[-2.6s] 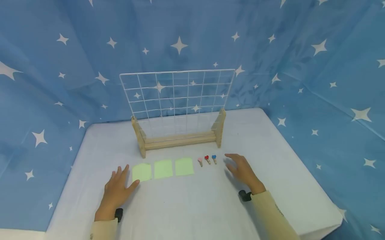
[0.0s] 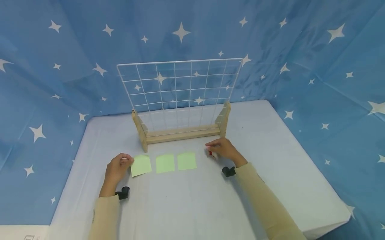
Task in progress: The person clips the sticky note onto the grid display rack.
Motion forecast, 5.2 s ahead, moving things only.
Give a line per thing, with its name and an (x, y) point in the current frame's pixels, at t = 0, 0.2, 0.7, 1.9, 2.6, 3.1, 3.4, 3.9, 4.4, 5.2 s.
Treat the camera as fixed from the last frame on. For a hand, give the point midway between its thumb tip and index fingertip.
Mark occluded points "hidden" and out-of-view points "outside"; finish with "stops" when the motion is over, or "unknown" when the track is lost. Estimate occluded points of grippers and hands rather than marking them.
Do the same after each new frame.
light green sticky note: (141, 165) (141, 164) (143, 161) (149, 148) (153, 141) (154, 138) (156, 134) (155, 125) (155, 119) (154, 107)
pink heart wooden clip: (207, 149) (207, 147) (206, 142) (199, 133) (191, 127) (188, 125) (186, 121) (186, 118) (182, 112) (177, 102)
left hand: (133, 160) (133, 158) (135, 155) (141, 140) (146, 134) (147, 131) (147, 126) (146, 119) (145, 113) (144, 99)
right hand: (209, 148) (209, 146) (208, 141) (201, 132) (193, 126) (190, 123) (188, 119) (188, 116) (183, 110) (179, 100)

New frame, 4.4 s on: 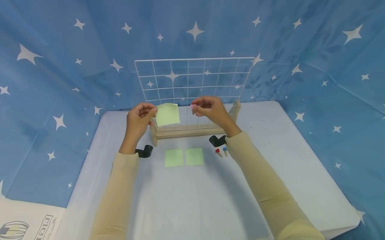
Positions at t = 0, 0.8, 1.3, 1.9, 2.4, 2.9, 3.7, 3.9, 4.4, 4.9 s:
light green sticky note: (167, 115) (167, 103) (167, 97) (166, 93) (164, 88) (164, 86) (163, 83) stops
pink heart wooden clip: (193, 109) (190, 99) (184, 95) (178, 91) (174, 82) (168, 71) (162, 71) stops
left hand: (159, 108) (158, 95) (157, 90) (157, 84) (155, 79) (154, 77) (153, 77) (152, 78) (152, 88) (161, 104)
right hand: (195, 107) (192, 97) (186, 94) (179, 90) (176, 80) (170, 69) (165, 65) (171, 69) (179, 84) (188, 99)

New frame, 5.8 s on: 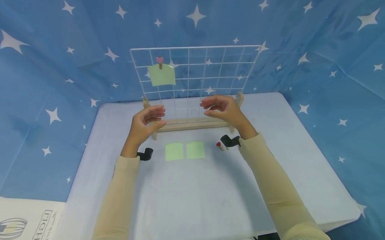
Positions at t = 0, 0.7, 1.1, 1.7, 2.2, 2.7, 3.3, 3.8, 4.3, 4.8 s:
light green sticky note: (174, 151) (174, 151) (174, 151) (174, 151) (174, 151) (174, 151) (174, 152) (174, 151) (175, 145) (179, 139)
red heart wooden clip: (220, 146) (220, 146) (220, 146) (220, 146) (220, 146) (220, 146) (219, 146) (222, 143) (223, 135) (222, 131)
left hand: (166, 115) (168, 127) (170, 132) (170, 137) (170, 140) (168, 142) (168, 148) (167, 146) (168, 139) (172, 133)
right hand: (207, 108) (216, 120) (219, 126) (220, 133) (221, 137) (223, 142) (223, 145) (226, 141) (226, 134) (225, 130)

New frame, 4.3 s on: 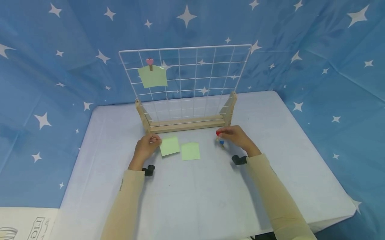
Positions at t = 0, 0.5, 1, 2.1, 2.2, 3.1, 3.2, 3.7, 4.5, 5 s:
light green sticky note: (170, 146) (174, 140) (174, 136) (178, 123) (178, 122) (179, 106) (180, 104) (182, 97) (185, 86) (187, 79)
red heart wooden clip: (218, 135) (216, 132) (214, 125) (210, 110) (210, 109) (209, 100) (209, 97) (206, 91) (206, 79) (200, 70)
left hand: (162, 140) (166, 135) (168, 128) (171, 114) (171, 112) (172, 97) (172, 95) (174, 88) (176, 76) (179, 69)
right hand: (221, 134) (219, 130) (217, 124) (214, 109) (214, 108) (212, 98) (212, 95) (210, 89) (210, 76) (205, 67)

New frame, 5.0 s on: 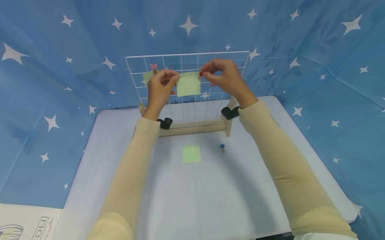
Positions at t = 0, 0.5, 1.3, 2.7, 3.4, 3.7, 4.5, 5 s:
red heart wooden clip: (201, 75) (195, 67) (189, 67) stops
left hand: (181, 75) (181, 71) (177, 74) (183, 106) (185, 115) (186, 119) (190, 130) (190, 135)
right hand: (206, 73) (199, 63) (201, 63) (211, 101) (213, 110) (213, 113) (216, 123) (219, 128)

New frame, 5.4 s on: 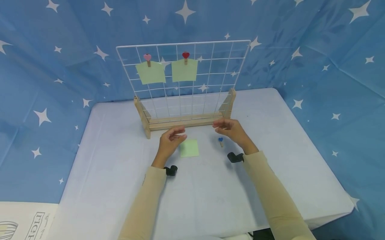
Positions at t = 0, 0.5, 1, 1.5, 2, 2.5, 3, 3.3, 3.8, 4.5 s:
light green sticky note: (189, 148) (189, 148) (189, 148) (190, 149) (191, 150) (194, 142) (196, 129) (197, 125) (200, 116) (205, 106)
blue heart wooden clip: (221, 141) (221, 141) (221, 141) (221, 142) (222, 139) (224, 127) (225, 118) (226, 113) (224, 108) (227, 96)
left hand: (188, 132) (186, 135) (182, 140) (183, 145) (184, 143) (187, 135) (189, 122) (190, 117) (192, 108) (197, 97)
right hand: (218, 127) (221, 132) (225, 137) (225, 141) (226, 136) (226, 125) (227, 116) (228, 112) (226, 106) (231, 92)

